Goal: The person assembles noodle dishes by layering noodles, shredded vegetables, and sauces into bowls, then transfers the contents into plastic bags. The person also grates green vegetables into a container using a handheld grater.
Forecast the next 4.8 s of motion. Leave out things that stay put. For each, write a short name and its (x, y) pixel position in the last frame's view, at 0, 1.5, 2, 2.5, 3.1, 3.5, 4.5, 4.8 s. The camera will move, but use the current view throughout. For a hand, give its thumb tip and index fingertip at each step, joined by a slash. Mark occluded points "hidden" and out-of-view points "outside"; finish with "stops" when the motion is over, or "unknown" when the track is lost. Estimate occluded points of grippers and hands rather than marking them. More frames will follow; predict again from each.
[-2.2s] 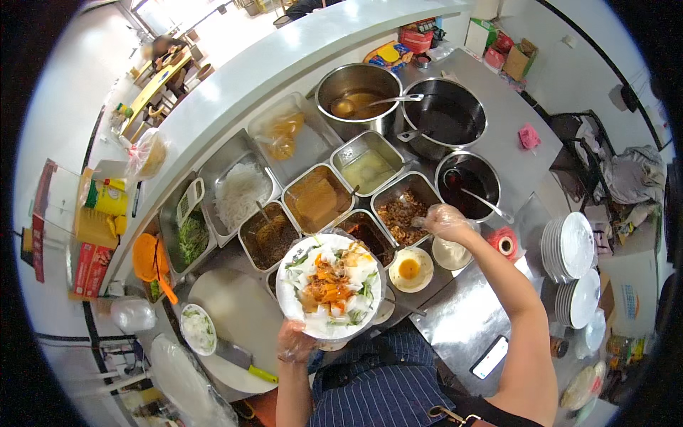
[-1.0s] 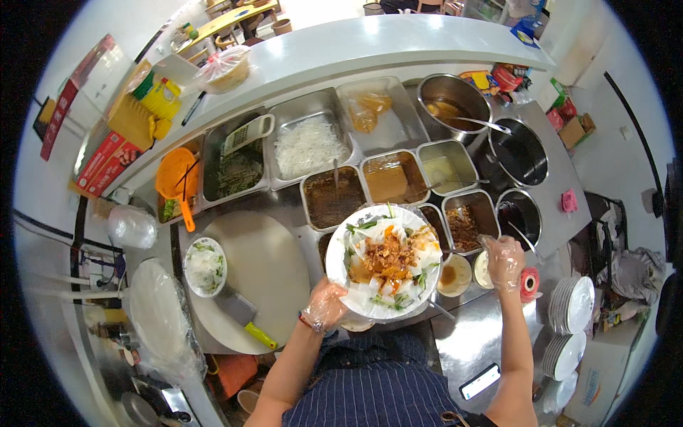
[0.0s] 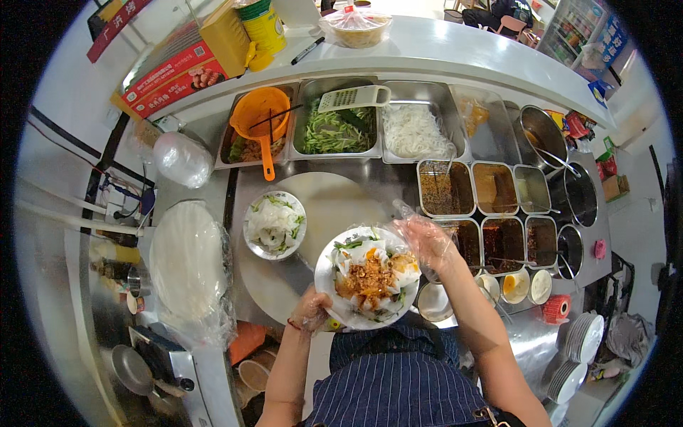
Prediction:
white ceramic bowl: (367, 278) (351, 262) (354, 254) stops
clear plastic bag of noodles: (369, 276) (356, 265) (347, 260) (352, 253) (355, 255) stops
left hand: (330, 302)/(340, 280) (305, 260)/(314, 256) (317, 275)/(313, 278) (274, 252)/(282, 255) (318, 252)/(327, 235) (363, 252)/(360, 240) (367, 266)/(366, 260) (319, 258)/(318, 266)
right hand: (410, 223)/(406, 222) (382, 258)/(378, 259) (364, 255)/(376, 253) (399, 225)/(389, 226) (378, 249)/(372, 231) (363, 241)/(362, 233) (365, 235)/(355, 245) (380, 236)/(384, 238)

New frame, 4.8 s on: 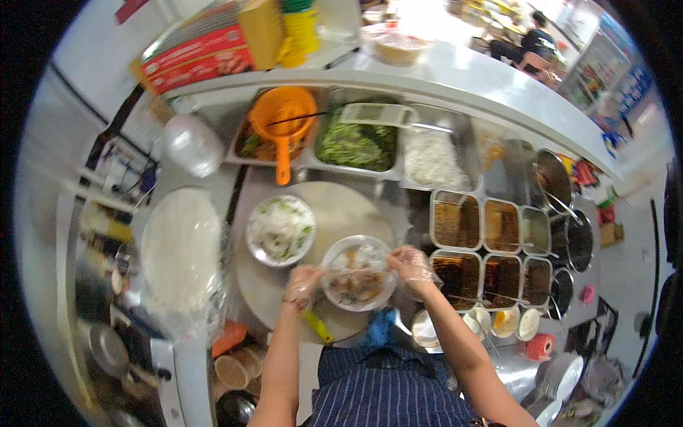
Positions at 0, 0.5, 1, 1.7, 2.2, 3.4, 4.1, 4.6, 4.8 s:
white ceramic bowl: (281, 230) (279, 230) (273, 241) (371, 245) (388, 244) (400, 247) (412, 251) (415, 249) (419, 248)
clear plastic bag of noodles: (281, 227) (278, 229) (273, 239) (373, 243) (389, 242) (402, 245) (413, 249) (416, 247) (420, 246)
small long-handled metal sauce ladle: hidden (462, 207) (460, 226) (462, 226) (466, 238) (460, 225) (464, 233) (483, 229) (472, 235)
left hand: (322, 270)/(319, 277) (269, 256)/(273, 247) (249, 276)/(252, 265) (319, 281)/(326, 263) (339, 280)/(343, 257) (352, 282)/(357, 261) (367, 284)/(373, 260) (381, 276)/(385, 254) (387, 275)/(391, 256)
right hand: (388, 258)/(391, 260) (461, 197)/(465, 202) (466, 240)/(461, 228) (471, 232)/(468, 230) (473, 248)/(471, 246) (469, 230)/(467, 228) (470, 238)/(467, 243) (509, 225)/(505, 231) (504, 237)/(499, 239)

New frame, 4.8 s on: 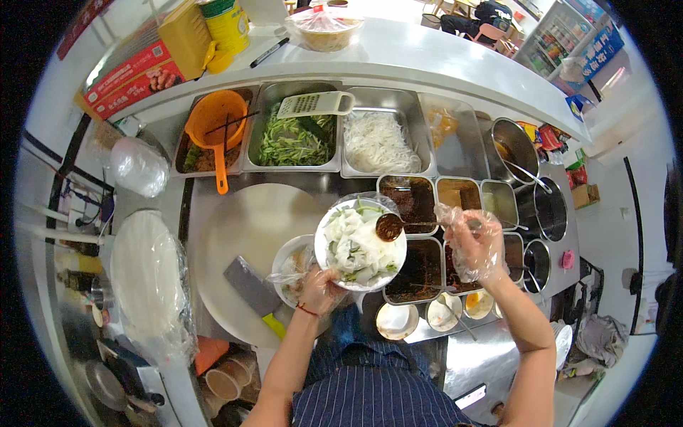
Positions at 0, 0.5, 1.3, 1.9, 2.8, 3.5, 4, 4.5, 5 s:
white ceramic bowl: (361, 244) (362, 245) (367, 240) (402, 229) (432, 219) (414, 227) (355, 245) (344, 259) (344, 264)
clear plastic bag of noodles: (361, 242) (362, 242) (367, 237) (403, 226) (433, 217) (416, 224) (355, 242) (344, 256) (344, 261)
small long-handled metal sauce ladle: (416, 223) (420, 254) (431, 222) stops
metal sesame paste ladle: hidden hidden (473, 217) (470, 215) (489, 199) (475, 220) stops
long-handled metal chili oil ladle: (431, 285) (431, 285) (431, 285) (431, 285) (431, 285) (424, 283) (418, 281) (407, 282) (431, 282)
left hand: (338, 274)/(341, 253) (338, 276)/(343, 250) (339, 273)/(346, 250) (376, 258)/(381, 239) (406, 238)/(412, 226) (379, 253)/(390, 238) (323, 281)/(330, 253) (315, 294)/(322, 267) (320, 297)/(323, 270)
right hand: (454, 221)/(449, 224) (456, 318)/(448, 307) (452, 218)/(449, 223) (475, 228)/(473, 224) (499, 257)/(506, 240) (494, 232)/(488, 242) (426, 291)/(426, 286) (415, 303)/(414, 297) (462, 283)/(456, 285)

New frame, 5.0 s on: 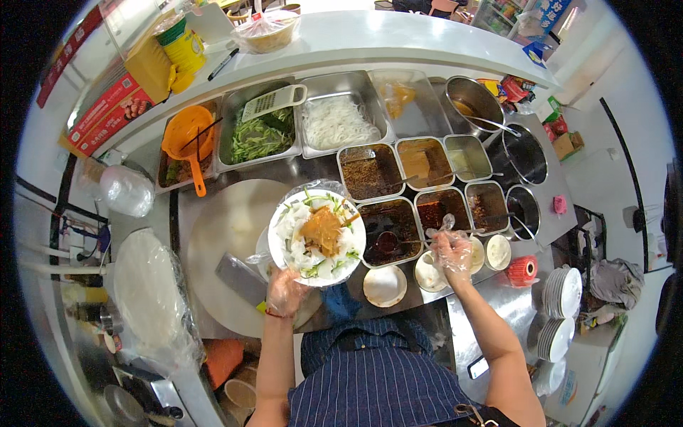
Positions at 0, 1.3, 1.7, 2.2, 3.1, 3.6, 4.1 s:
white ceramic bowl: (317, 237) (344, 228) (406, 221) (442, 216) (466, 222) (421, 241) (252, 275)
clear plastic bag of noodles: (317, 234) (340, 226) (394, 221) (425, 218) (455, 223) (411, 240) (262, 269)
metal topping spoon: (494, 217) (494, 217) (494, 217) (487, 220) (516, 220) (505, 215) hidden
left hand: (298, 271)/(300, 246) (314, 263)/(325, 242) (361, 252)/(369, 232) (402, 247)/(405, 227) (430, 247)/(433, 233) (370, 274)/(375, 250) (238, 306)/(248, 287)
right hand: (439, 236)/(435, 239) (421, 257)/(418, 258) (507, 213)/(510, 214) (491, 225)/(489, 224) (534, 232)/(533, 231) (476, 209)/(459, 206) (304, 237)/(301, 233)

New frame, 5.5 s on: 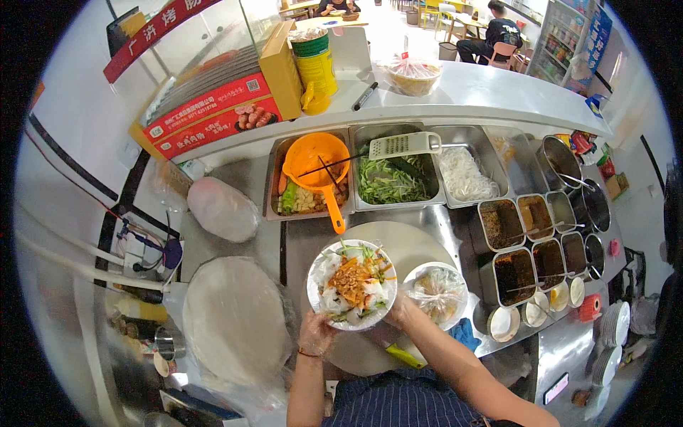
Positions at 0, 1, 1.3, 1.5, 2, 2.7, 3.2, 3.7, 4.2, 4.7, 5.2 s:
white ceramic bowl: (352, 284) (354, 273) (356, 272) (355, 273) (361, 272) stops
clear plastic bag of noodles: (352, 282) (353, 273) (359, 269) (357, 270) (362, 270) (354, 278) (360, 273) stops
left hand: (328, 314)/(331, 296) (339, 301)/(339, 302) (313, 266)/(323, 266) (303, 265)/(327, 260) (322, 267)/(332, 265) (331, 299)/(328, 304) (304, 250)/(305, 254) (303, 254)/(318, 253) (366, 265)/(365, 251) (322, 271)/(330, 273) (366, 281)/(361, 279)
right hand: (376, 276)/(358, 278) (364, 260)/(367, 260) (390, 260)/(394, 259) (388, 267)/(386, 263) (389, 262)/(387, 259) (383, 259)/(385, 267) (390, 256)/(379, 232) (378, 257)/(370, 231) (361, 249)/(366, 222) (393, 251)/(380, 253) (360, 265)/(363, 264)

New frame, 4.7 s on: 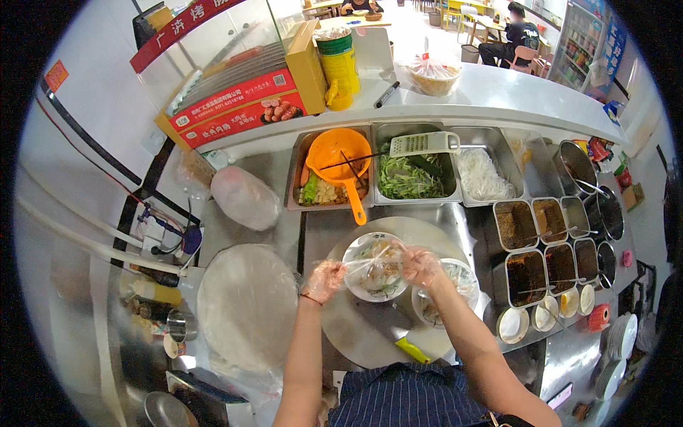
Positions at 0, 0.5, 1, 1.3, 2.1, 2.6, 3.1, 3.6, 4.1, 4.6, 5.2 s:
white ceramic bowl: (445, 292) (445, 292) (445, 292) (445, 292) (445, 292) (445, 292) (432, 287) (573, 328) (614, 379) stops
clear plastic bag of noodles: (447, 292) (447, 292) (447, 292) (447, 292) (433, 231) stops
white ceramic bowl: (377, 267) (377, 267) (377, 267) (377, 267) (377, 267) (393, 270) (434, 283) (578, 328) (616, 378) stops
clear plastic bag of noodles: (376, 266) (379, 266) (381, 267) (383, 264) (312, 266) stops
left hand: (339, 261)/(346, 264) (382, 273)/(377, 271) (341, 252)/(344, 260) (371, 261)/(358, 239) (307, 260)/(303, 257) (314, 296)/(300, 291) (412, 281)/(401, 268) (513, 325)/(511, 300) (541, 361)/(538, 350) (552, 385)/(548, 367) (425, 368)/(425, 359)
right hand: (409, 245)/(396, 246) (377, 257)/(379, 256) (417, 237)/(413, 249) (446, 262)/(452, 255) (438, 241)/(442, 239) (414, 268)/(418, 263) (458, 297)/(461, 301) (572, 347)/(568, 342) (608, 397)/(607, 396) (592, 387)/(575, 388) (503, 386)/(468, 387)

